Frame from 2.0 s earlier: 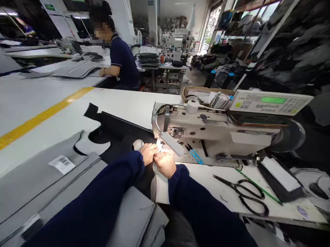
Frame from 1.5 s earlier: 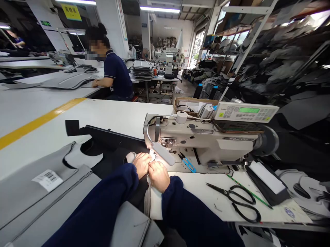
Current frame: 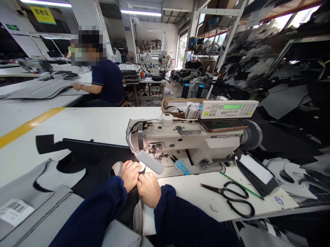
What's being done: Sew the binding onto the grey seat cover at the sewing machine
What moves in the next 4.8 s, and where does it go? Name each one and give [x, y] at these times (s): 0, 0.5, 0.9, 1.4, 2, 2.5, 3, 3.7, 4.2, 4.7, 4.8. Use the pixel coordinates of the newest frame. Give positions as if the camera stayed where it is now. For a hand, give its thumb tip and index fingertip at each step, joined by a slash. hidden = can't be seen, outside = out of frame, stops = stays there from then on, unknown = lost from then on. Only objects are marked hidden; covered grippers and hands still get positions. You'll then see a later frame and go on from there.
grey and black seat cover: [57, 218] [56, 219] [42, 243] [42, 245] [43, 239] [48, 234] [51, 233] [53, 233] [55, 225] stops
light grey binding piece: [127, 165] [125, 166] [126, 167] [129, 167] [131, 161] [132, 163] [133, 163] [135, 168] [136, 162] [138, 165] [129, 164]
left hand: [137, 170]/[143, 170] [136, 170]/[141, 171] [135, 168]/[140, 168] [139, 172]/[141, 174] [137, 169]/[141, 167] [138, 172]/[141, 169] [138, 173]/[142, 167] [134, 177]/[140, 175] [137, 167]/[142, 168] [134, 155]/[132, 155] [106, 148]/[106, 150]
right hand: [138, 182]/[138, 183] [140, 188]/[139, 186] [135, 197]/[128, 196] [137, 199]/[134, 198] [141, 186]/[139, 186] [144, 183]/[140, 181] [146, 189]/[140, 182] [143, 185]/[142, 186] [144, 173]/[143, 172] stops

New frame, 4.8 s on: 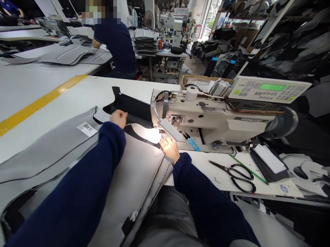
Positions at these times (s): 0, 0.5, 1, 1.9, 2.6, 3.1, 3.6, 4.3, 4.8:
grey and black seat cover: [95, 163] [91, 157] [91, 152] [81, 145] [79, 129] [79, 127] [83, 133] [85, 134] [89, 133]
light grey binding piece: [147, 133] [150, 133] [150, 132] [150, 130] [150, 128] [151, 128] stops
left hand: [129, 116]/[128, 118] [112, 151]/[118, 143] unknown
right hand: [160, 144]/[158, 141] [160, 150]/[158, 144] [159, 148]/[158, 144] [155, 160]/[152, 154] [139, 170]/[140, 158] [138, 162]/[139, 150] [126, 180]/[126, 179] [150, 149]/[151, 143] [153, 149]/[153, 148]

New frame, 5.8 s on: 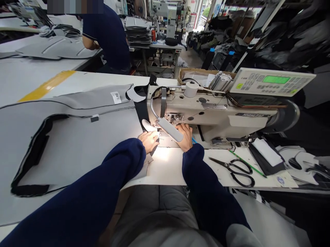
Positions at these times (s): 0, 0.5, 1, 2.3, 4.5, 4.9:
grey and black seat cover: [75, 141] [77, 138] [77, 138] [77, 143] [78, 146] [79, 147]
left hand: [159, 142]/[156, 138] [159, 139]/[157, 135] [150, 129]/[154, 128] [150, 126]/[153, 122] [154, 137]/[152, 141] [154, 140]/[152, 143]
right hand: [172, 130]/[175, 130] [174, 132]/[174, 130] [151, 160]/[151, 147] [153, 148]/[154, 146] [153, 156]/[151, 156] [150, 156]/[149, 157]

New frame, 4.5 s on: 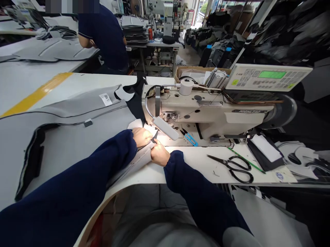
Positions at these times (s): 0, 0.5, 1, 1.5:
grey and black seat cover: [75, 148] [76, 148] [79, 150] [82, 152]
left hand: [151, 137]/[150, 140] [152, 140]/[150, 143] [155, 139]/[154, 138] [156, 135]/[155, 134]
right hand: [151, 156]/[150, 156] [148, 156]/[148, 156] [154, 152]/[151, 151] [156, 149]/[157, 151]

